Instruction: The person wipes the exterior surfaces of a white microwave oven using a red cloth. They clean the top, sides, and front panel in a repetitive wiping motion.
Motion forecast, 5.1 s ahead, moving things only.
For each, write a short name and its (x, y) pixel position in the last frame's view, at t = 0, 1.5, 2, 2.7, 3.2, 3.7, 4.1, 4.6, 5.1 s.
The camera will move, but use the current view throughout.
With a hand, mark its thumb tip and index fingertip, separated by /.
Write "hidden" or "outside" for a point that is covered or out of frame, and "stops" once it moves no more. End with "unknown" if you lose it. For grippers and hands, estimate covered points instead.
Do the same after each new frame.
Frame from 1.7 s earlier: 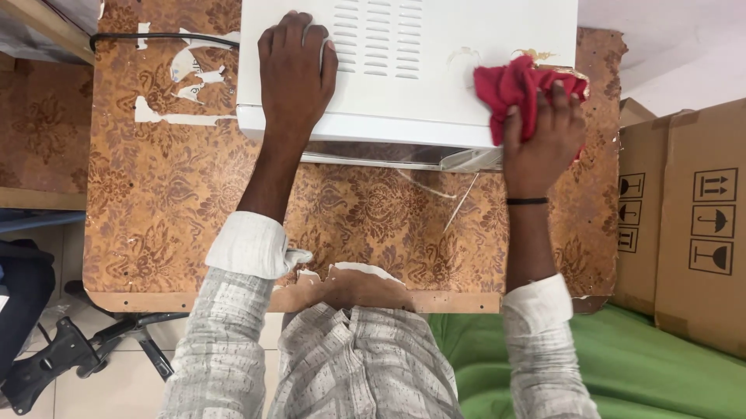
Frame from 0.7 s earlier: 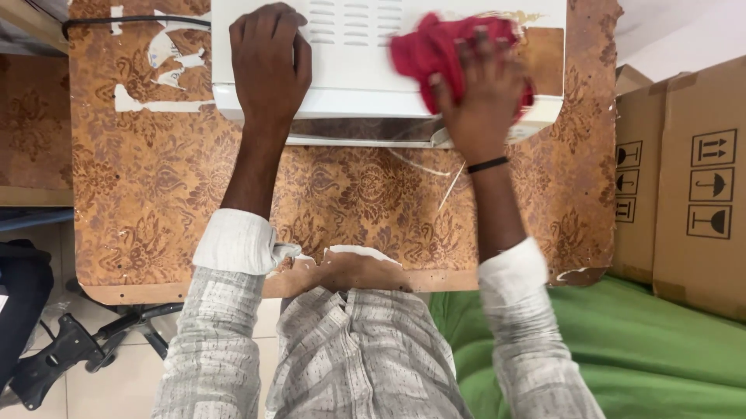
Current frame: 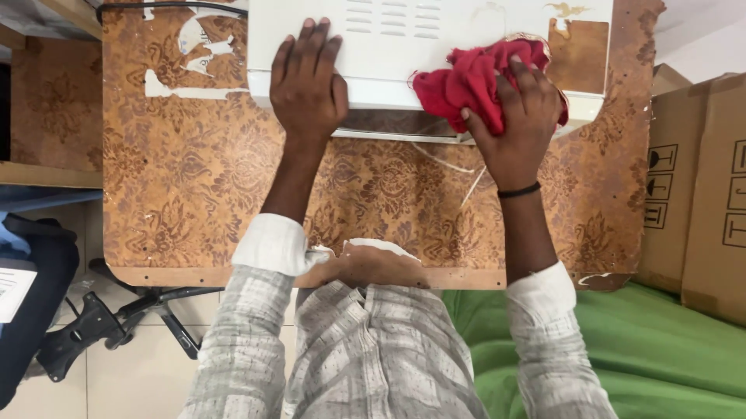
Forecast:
red cloth: (487, 84) (395, 104) (315, 99) (325, 107) (429, 106) (352, 109) (463, 107) (443, 116) (395, 93)
left hand: (331, 69)/(334, 39) (294, 104)/(270, 56) (297, 111)/(269, 59) (289, 110)/(267, 60) (299, 114)/(273, 58) (304, 113)/(293, 64) (332, 113)/(333, 69) (340, 123)/(330, 74) (392, 131)/(381, 86)
right hand: (457, 109)/(491, 70) (396, 108)/(396, 92) (322, 127)/(306, 88) (315, 130)/(327, 91) (409, 115)/(430, 87) (353, 131)/(349, 88) (444, 128)/(470, 87) (427, 127)/(440, 85) (385, 124)/(392, 68)

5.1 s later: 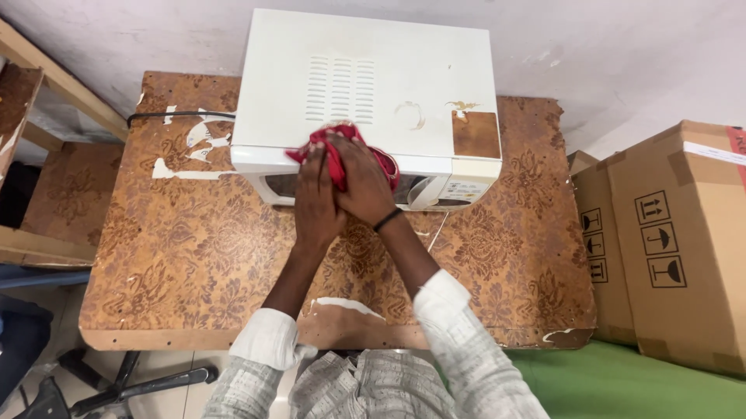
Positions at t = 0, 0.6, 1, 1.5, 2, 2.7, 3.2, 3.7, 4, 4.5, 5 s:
red cloth: (343, 158) (393, 153) (351, 173) (401, 212) (372, 230) (322, 227) (373, 234) (278, 233) (262, 209) (308, 205) (369, 202)
left hand: (344, 189)/(330, 153) (388, 174)/(374, 144) (337, 212)/(330, 192) (390, 238)/(401, 203) (377, 255)/(393, 223) (313, 248)/(305, 221) (363, 269)/(358, 234) (274, 281)/(260, 250) (276, 254)/(260, 221) (298, 239)/(296, 216) (292, 248)/(291, 214)
right hand: (337, 182)/(337, 140) (387, 164)/(397, 131) (345, 212)/(342, 189) (390, 232)/(416, 206) (366, 243)/(402, 222) (331, 236)/(335, 223) (400, 227)/(406, 226) (299, 219)/(298, 219) (291, 210)/(288, 208) (306, 208)/(340, 198) (373, 210)/(409, 192)

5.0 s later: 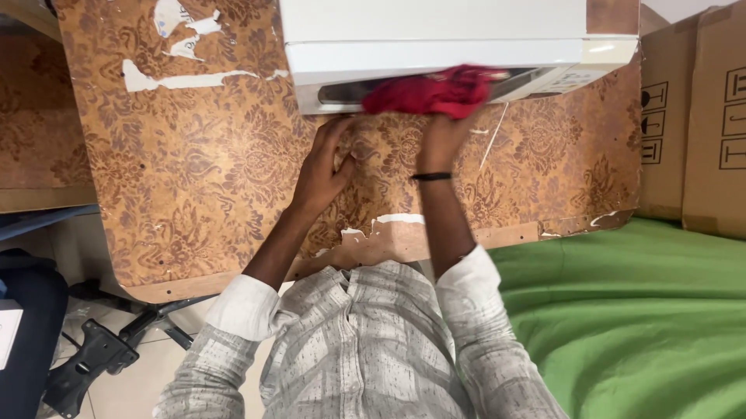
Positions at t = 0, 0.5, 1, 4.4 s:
red cloth: (434, 93) (476, 112) (524, 77) outside
left hand: (351, 159)/(348, 117) (366, 160)/(368, 122) (354, 122)/(349, 79) outside
right hand: (440, 104)/(486, 77) (476, 120)/(517, 100) (511, 84)/(570, 66) unknown

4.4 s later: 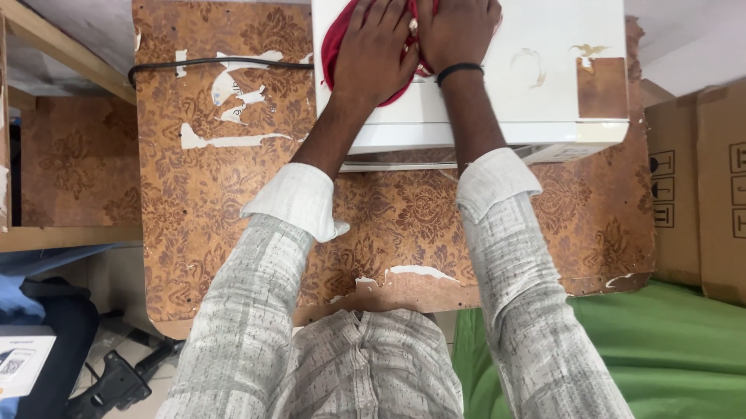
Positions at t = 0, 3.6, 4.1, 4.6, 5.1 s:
red cloth: (402, 37) hidden hidden (535, 83) (527, 146)

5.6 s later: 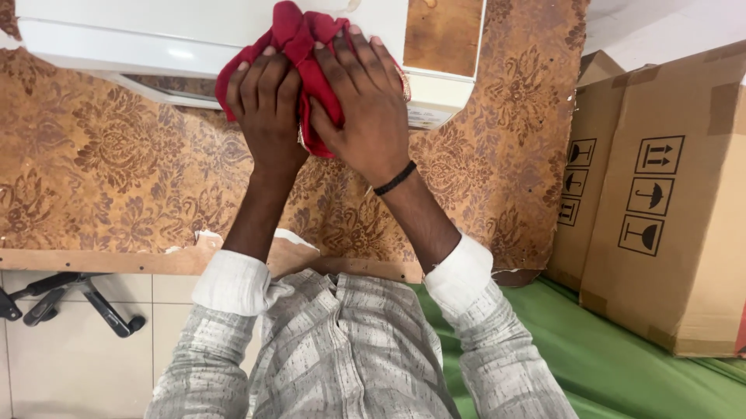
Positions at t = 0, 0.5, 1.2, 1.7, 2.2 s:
red cloth: (308, 72) (330, 64) (351, 3) (382, 9) outside
left hand: (312, 95)/(297, 67) (329, 86)/(329, 35) (296, 13)/outside outside outside
right hand: (318, 101)/(325, 45) (345, 65)/(357, 10) (412, 2)/outside outside outside

